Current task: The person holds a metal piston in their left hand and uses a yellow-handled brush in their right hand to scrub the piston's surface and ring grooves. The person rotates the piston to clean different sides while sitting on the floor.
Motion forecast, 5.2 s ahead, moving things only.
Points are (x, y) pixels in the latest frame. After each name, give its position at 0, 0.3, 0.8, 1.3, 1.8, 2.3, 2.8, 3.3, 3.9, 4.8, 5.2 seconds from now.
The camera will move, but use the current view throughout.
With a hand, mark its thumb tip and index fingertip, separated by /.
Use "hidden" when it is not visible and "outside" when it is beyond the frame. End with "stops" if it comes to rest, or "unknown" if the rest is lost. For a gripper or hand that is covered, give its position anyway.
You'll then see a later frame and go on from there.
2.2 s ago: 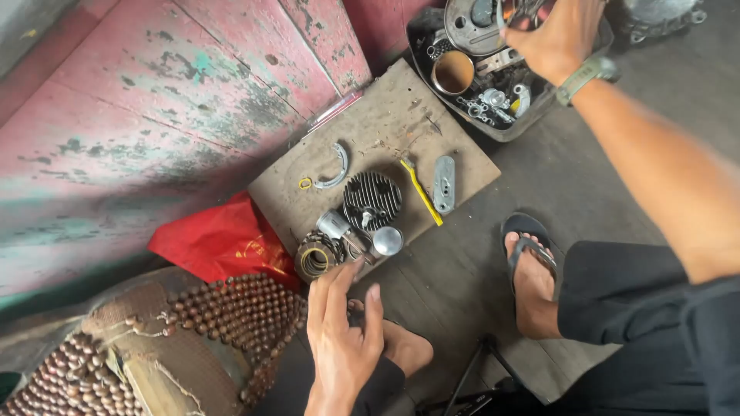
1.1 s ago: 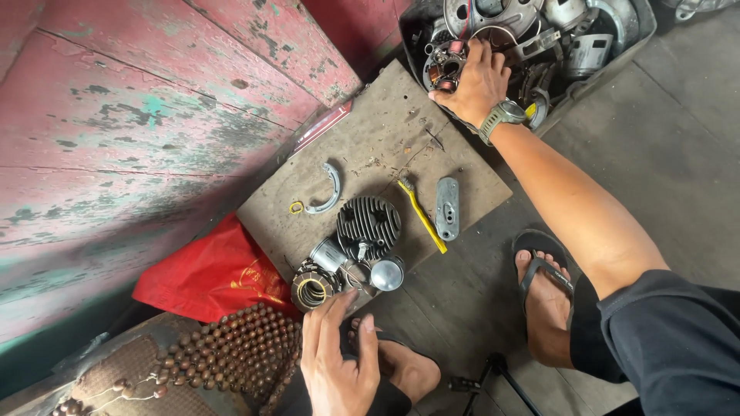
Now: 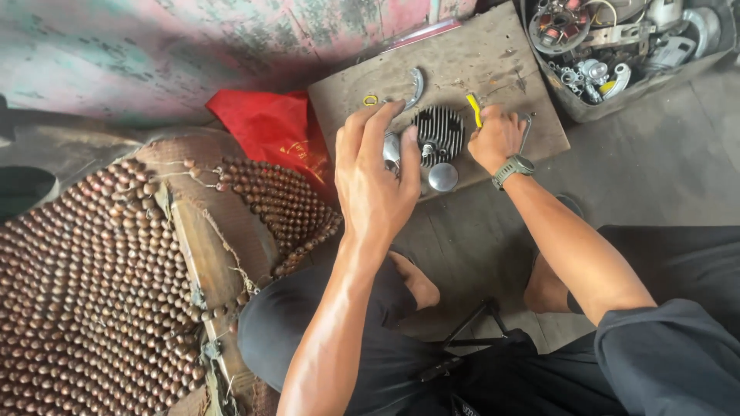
yellow-handled brush: (479, 119) (448, 140) (436, 164) (461, 164) (475, 145) (479, 148) (453, 172) (451, 176) (442, 186) (445, 166) (447, 174)
large silver metal piston: (442, 177) (442, 177) (442, 177) (438, 190) (436, 186) (408, 195) (394, 196) (390, 198) (399, 194) stops
left hand: (407, 129)/(399, 102) (394, 129)/(384, 101) (386, 139)/(373, 112) (441, 252)/(417, 191) (467, 219)/(427, 175) (393, 186)/(417, 161) (366, 184)/(401, 169) (364, 189)/(390, 166) (362, 193)/(394, 167) (338, 197)/(398, 170) (348, 197)/(399, 170)
right hand: (480, 131)/(485, 119) (452, 147)/(451, 139) (424, 190)/(443, 167) (442, 186)/(463, 172) (452, 159)/(444, 130) (471, 165)/(461, 160) (450, 183)/(444, 185) (432, 198)/(435, 207) (425, 207)/(429, 217) (430, 186)/(437, 182) (429, 198)/(440, 196)

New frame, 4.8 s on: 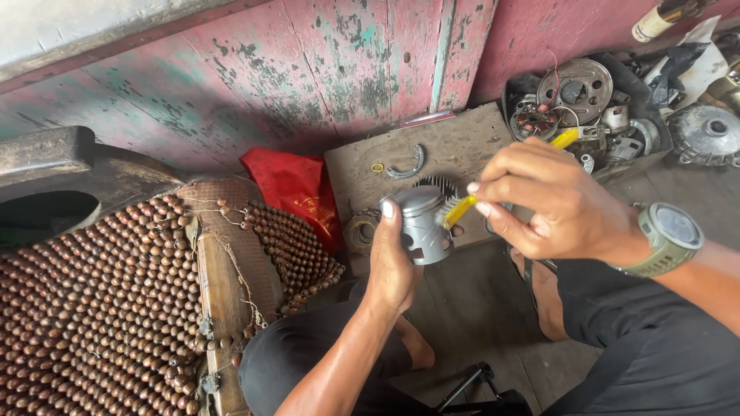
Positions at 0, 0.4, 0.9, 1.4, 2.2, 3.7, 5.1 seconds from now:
yellow-handled brush: (509, 179) (507, 189) (498, 207) (505, 189) (503, 204) (501, 217) (515, 194)
left hand: (387, 201)/(439, 192) (394, 204)/(440, 192) (407, 206)/(442, 195) (401, 206)/(443, 197) (397, 207)/(435, 196) (395, 215)/(440, 200) (407, 222)/(435, 184)
right hand: (478, 204)/(484, 202) (473, 216)/(484, 216) (467, 237)/(472, 236) (477, 220)/(478, 219) (473, 239)/(476, 234) (471, 244)/(470, 243) (486, 227)/(485, 223)

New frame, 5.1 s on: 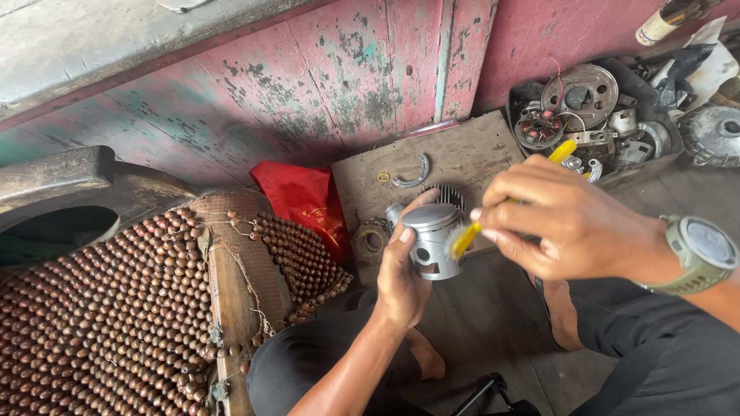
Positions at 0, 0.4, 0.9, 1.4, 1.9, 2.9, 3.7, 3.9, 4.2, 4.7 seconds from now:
yellow-handled brush: (511, 200) (512, 191) (506, 209) (514, 190) (505, 209) (508, 206) (511, 196) (510, 195) (509, 197) (503, 216)
right hand: (484, 233)/(483, 229) (485, 222)/(486, 219) (480, 242)/(480, 237) (487, 222)/(485, 216) (480, 240)/(480, 238) (486, 237)/(486, 239) (485, 228)/(489, 226) (486, 227)/(489, 226) (483, 229)/(489, 227) (479, 249)/(476, 243)

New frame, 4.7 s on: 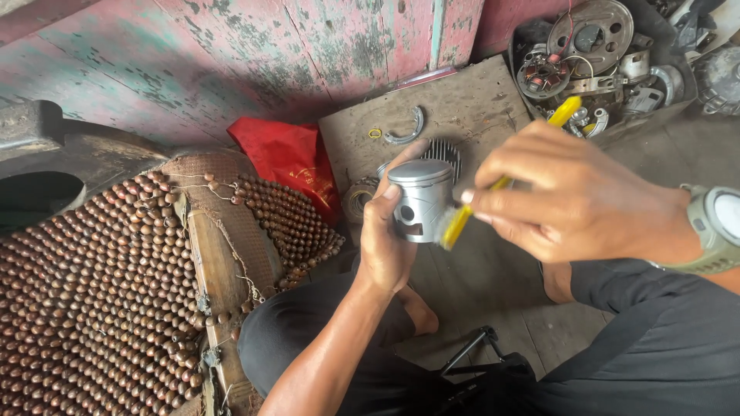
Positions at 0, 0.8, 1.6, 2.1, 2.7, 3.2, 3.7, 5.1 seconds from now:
yellow-handled brush: (509, 176) (519, 145) (509, 182) (515, 178) (520, 172) (524, 148) (508, 167) (434, 166)
large silver metal piston: (422, 201) (419, 199) (424, 201) (424, 201) (425, 202) (425, 201) (423, 204) (376, 215)
left hand: (393, 188)/(423, 146) (396, 186)/(423, 145) (401, 189)/(428, 147) (404, 188)/(424, 147) (400, 190)/(427, 147) (396, 187)/(425, 145) (394, 191)/(426, 147) (334, 207)/(363, 156)
right hand: (480, 213)/(477, 207) (485, 178)/(488, 177) (473, 210)/(475, 208) (479, 209)/(479, 208) (479, 203)/(480, 197) (491, 183)/(491, 176) (480, 201)/(476, 196) (410, 203)/(410, 198)

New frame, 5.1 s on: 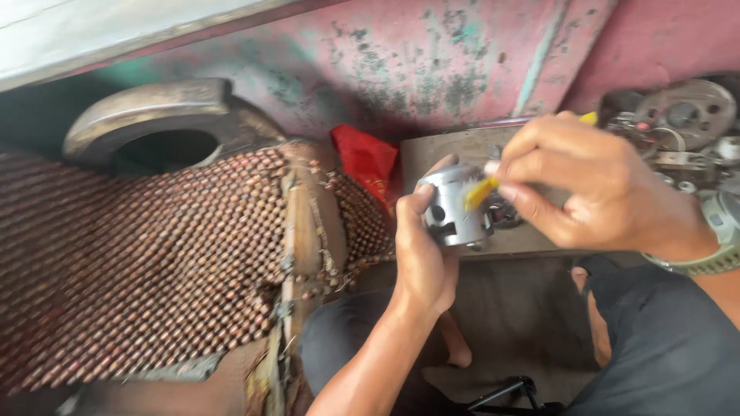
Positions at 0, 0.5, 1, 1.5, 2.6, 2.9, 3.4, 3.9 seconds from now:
yellow-handled brush: (528, 162) (518, 162) (531, 176) (536, 218) (539, 222) (539, 218) (535, 227) (548, 231)
large silver metal piston: (456, 206) (424, 201) (445, 217) (448, 234) (468, 246) (467, 245) (469, 247) (473, 252)
left hand: (425, 188)/(453, 156) (395, 192)/(410, 139) (426, 208)/(434, 159) (403, 214)/(438, 174) (428, 219)/(465, 208) (427, 219)/(466, 206) (429, 218)/(469, 207) (437, 218)/(477, 211)
right hand: (501, 188)/(501, 185) (483, 184)/(481, 178) (507, 201)/(502, 195) (504, 236)/(502, 233) (512, 236)/(511, 234) (510, 234)/(506, 229) (509, 244)/(505, 239) (517, 245)/(516, 239)

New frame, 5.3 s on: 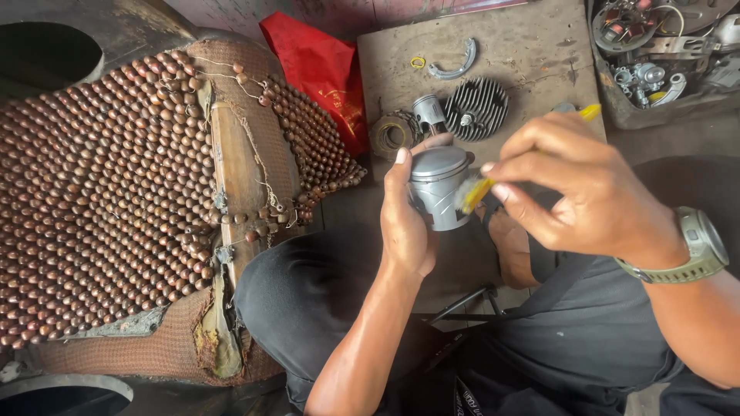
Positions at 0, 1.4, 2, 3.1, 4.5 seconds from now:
yellow-handled brush: (530, 158) (553, 140) (558, 132) (543, 159) (558, 147)
left hand: (401, 150)/(452, 139) (385, 152)/(447, 132) (399, 162)/(444, 129) (411, 172)/(442, 135) (416, 183)/(439, 135)
right hand: (492, 187)/(492, 180) (510, 163)/(504, 156) (513, 155)/(509, 147) (502, 178)/(497, 170) (516, 165)/(513, 160)

